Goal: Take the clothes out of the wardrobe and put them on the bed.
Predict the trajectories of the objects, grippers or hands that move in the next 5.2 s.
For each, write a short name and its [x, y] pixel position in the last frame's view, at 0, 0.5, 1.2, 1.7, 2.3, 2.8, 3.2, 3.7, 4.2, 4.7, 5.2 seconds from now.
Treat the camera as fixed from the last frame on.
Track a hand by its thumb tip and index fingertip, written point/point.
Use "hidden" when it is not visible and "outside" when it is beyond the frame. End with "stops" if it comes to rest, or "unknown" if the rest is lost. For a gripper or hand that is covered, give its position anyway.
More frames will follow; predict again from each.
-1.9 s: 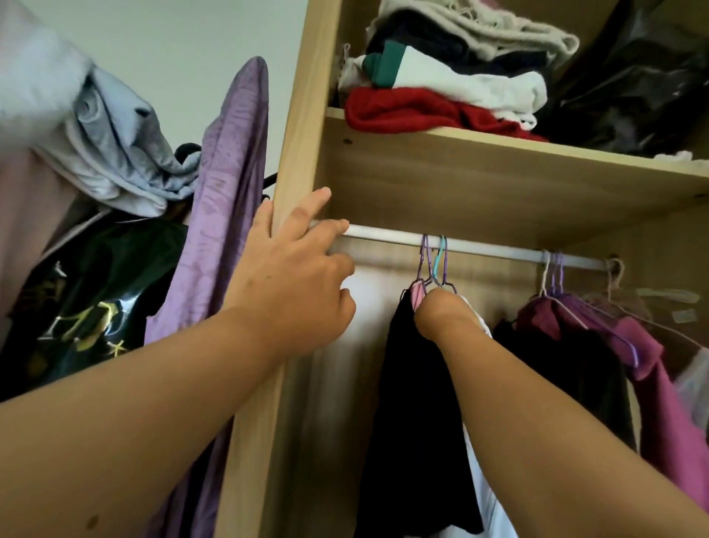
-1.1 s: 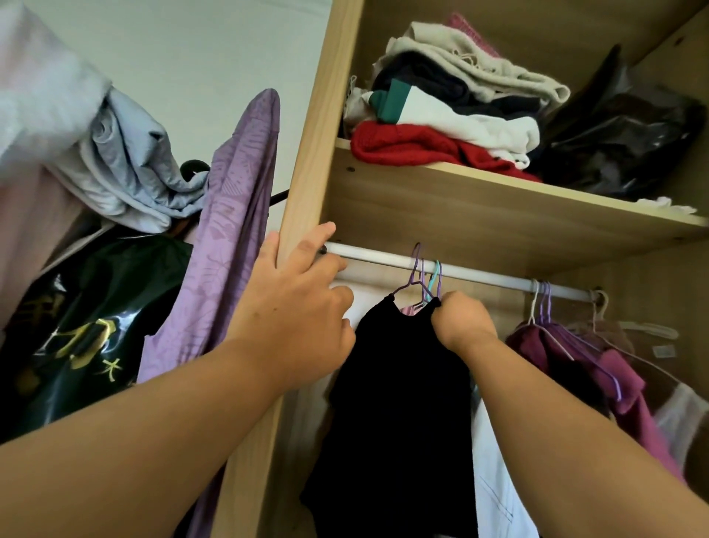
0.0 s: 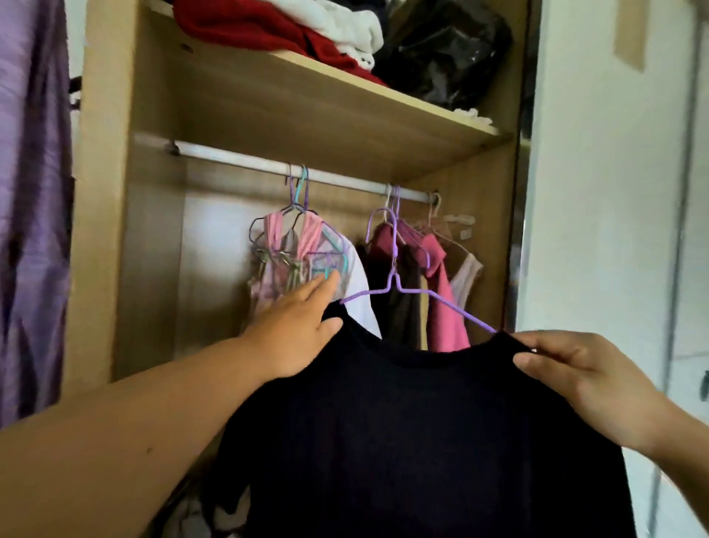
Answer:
black T-shirt on purple hanger: [427, 449] outside hidden hidden hidden hidden hidden hidden hidden hidden hidden
left hand: [341, 313]/[337, 264] [449, 403]/[462, 395] outside unknown
right hand: [511, 355]/[489, 357] outside unknown

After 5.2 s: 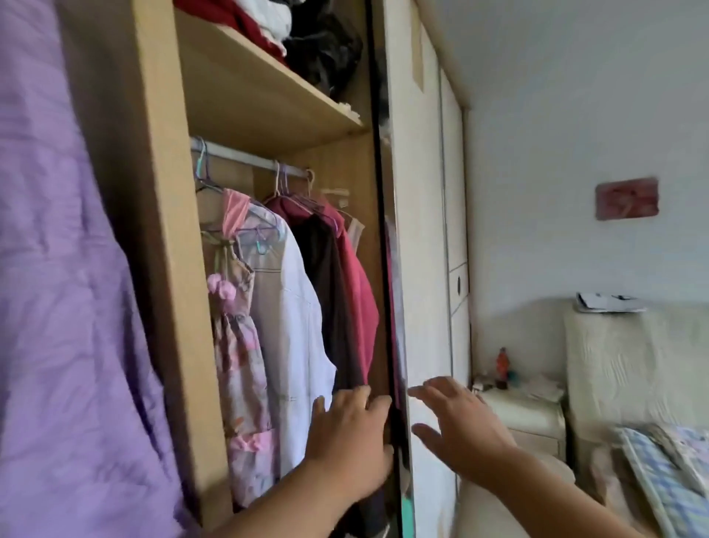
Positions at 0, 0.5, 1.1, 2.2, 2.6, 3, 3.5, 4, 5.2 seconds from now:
pink floral dress on purple hanger: [238, 372] [238, 372] [235, 292] [242, 272] [311, 288] [380, 311] [459, 353] [680, 523] hidden
left hand: [393, 435]/[391, 386] [316, 296]/[303, 270] [247, 224]/[228, 199] [236, 212]/[206, 175] [254, 208]/[243, 177] [309, 239]/[294, 253] [394, 250]/[397, 252] [541, 349]/[541, 359] outside
right hand: [407, 418]/[400, 378] [300, 281]/[296, 256] [232, 197]/[237, 200] [265, 166]/[263, 173] [347, 217]/[344, 218] [406, 242]/[414, 252] [516, 252]/[506, 259] outside unknown

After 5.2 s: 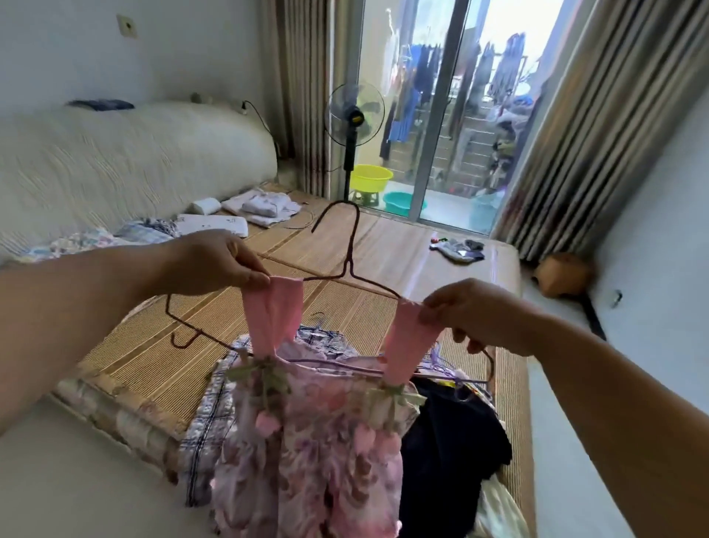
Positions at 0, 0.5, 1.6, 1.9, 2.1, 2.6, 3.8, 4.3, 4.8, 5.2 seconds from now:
pink floral dress on purple hanger: [316, 455] [443, 414] [431, 380] [428, 368] [428, 368] [428, 368] hidden hidden hidden hidden
left hand: [263, 287]/[271, 290] [390, 329]/[393, 328] [415, 380]/[408, 365] [407, 374]/[402, 348] [402, 355]/[393, 326] [266, 379]/[240, 331] unknown
right hand: [418, 316]/[418, 321] [498, 359]/[492, 362] [439, 378]/[448, 371] [432, 370]/[440, 349] [415, 351]/[418, 328] [278, 365]/[267, 313] unknown

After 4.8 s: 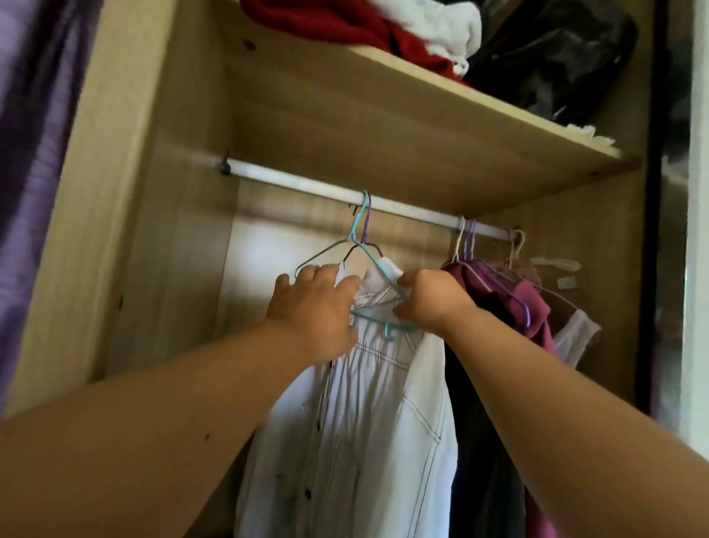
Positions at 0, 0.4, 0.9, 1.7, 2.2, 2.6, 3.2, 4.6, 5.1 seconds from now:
white button shirt on purple hanger: [360, 416] [360, 416] [345, 434] [468, 483] outside hidden hidden hidden hidden
left hand: [357, 320]/[360, 268] [353, 321]/[354, 273] [362, 319]/[360, 270] [419, 348]/[409, 290] [615, 414]/[589, 330] outside unknown
right hand: [400, 307]/[401, 286] [384, 280]/[395, 281] [396, 277]/[397, 285] [549, 299]/[555, 320] outside unknown

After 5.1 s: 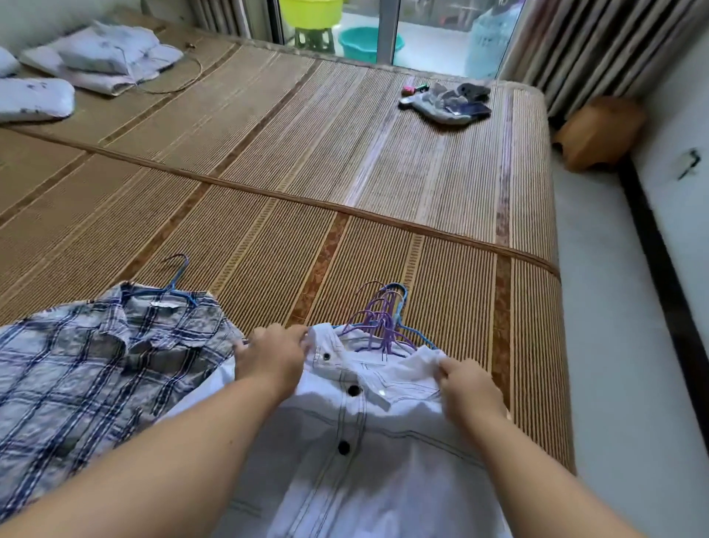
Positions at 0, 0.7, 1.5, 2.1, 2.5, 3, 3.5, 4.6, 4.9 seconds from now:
white button shirt on purple hanger: [360, 449] [378, 377] stops
left hand: [302, 333]/[308, 346] [307, 373]/[293, 328] unknown
right hand: [437, 361]/[439, 372] [380, 352]/[396, 309] unknown

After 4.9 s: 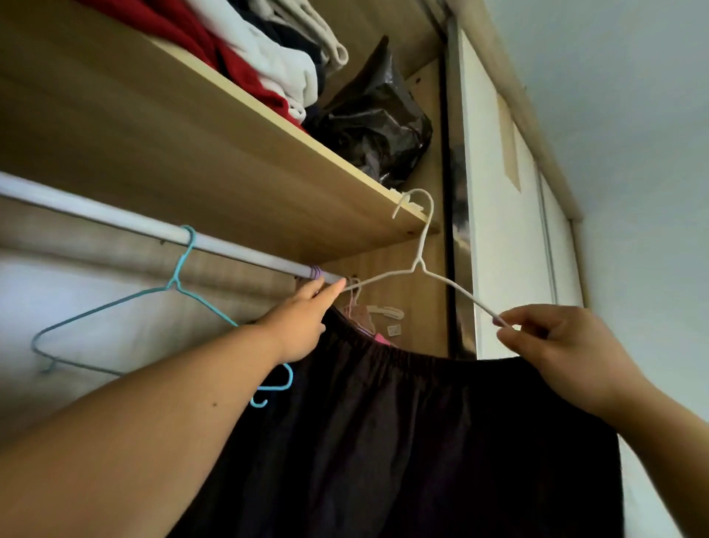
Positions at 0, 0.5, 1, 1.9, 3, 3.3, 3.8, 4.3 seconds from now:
dark trousers on white hanger: [410, 449] outside hidden hidden hidden hidden hidden hidden
left hand: [322, 323]/[340, 275] [607, 485]/[610, 460] unknown
right hand: [496, 324]/[489, 331] outside unknown

